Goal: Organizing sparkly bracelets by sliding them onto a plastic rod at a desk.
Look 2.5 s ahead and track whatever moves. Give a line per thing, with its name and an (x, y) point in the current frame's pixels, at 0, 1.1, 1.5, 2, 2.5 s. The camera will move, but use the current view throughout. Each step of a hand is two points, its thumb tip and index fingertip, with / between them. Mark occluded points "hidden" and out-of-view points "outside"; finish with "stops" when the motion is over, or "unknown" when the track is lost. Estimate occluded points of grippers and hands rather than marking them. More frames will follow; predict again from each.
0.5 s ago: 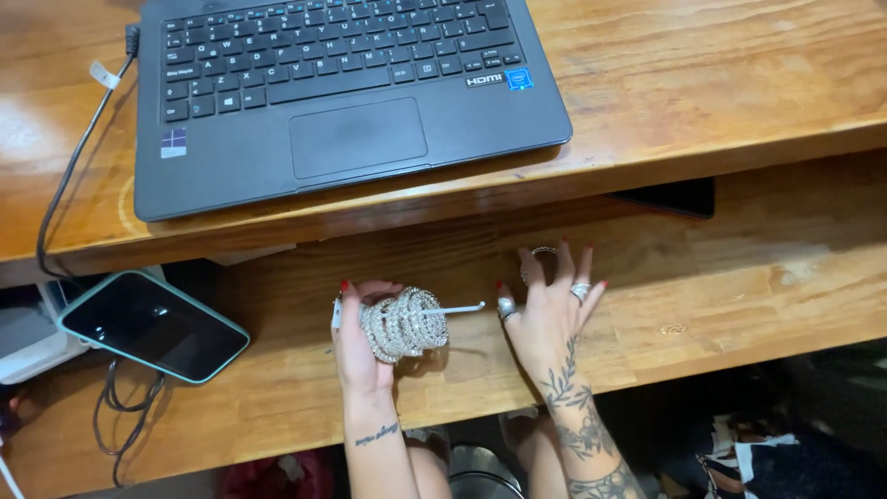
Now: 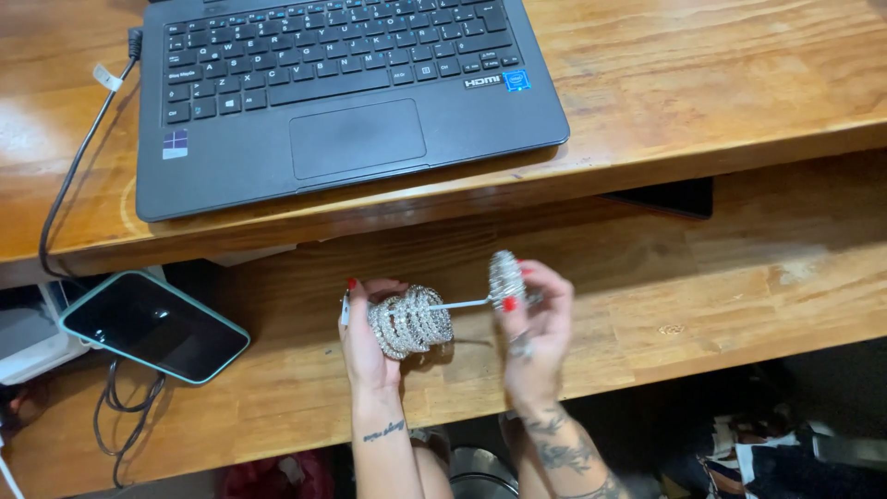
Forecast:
plastic rod with a bunch of sparkly bracelets: (409, 322) (430, 317) (442, 316) (415, 318) (417, 313)
sparkly silver bracelet: (506, 281) (467, 307) (508, 300) (524, 275) (534, 281)
left hand: (350, 282)/(391, 281) (397, 282)/(411, 285) (399, 281)/(424, 280) (368, 286)/(396, 283) (370, 280)/(397, 275)
right hand: (503, 294)/(529, 274) (450, 310)/(465, 271) (508, 301)/(512, 266) (509, 290)/(511, 249) (440, 302)/(431, 262)

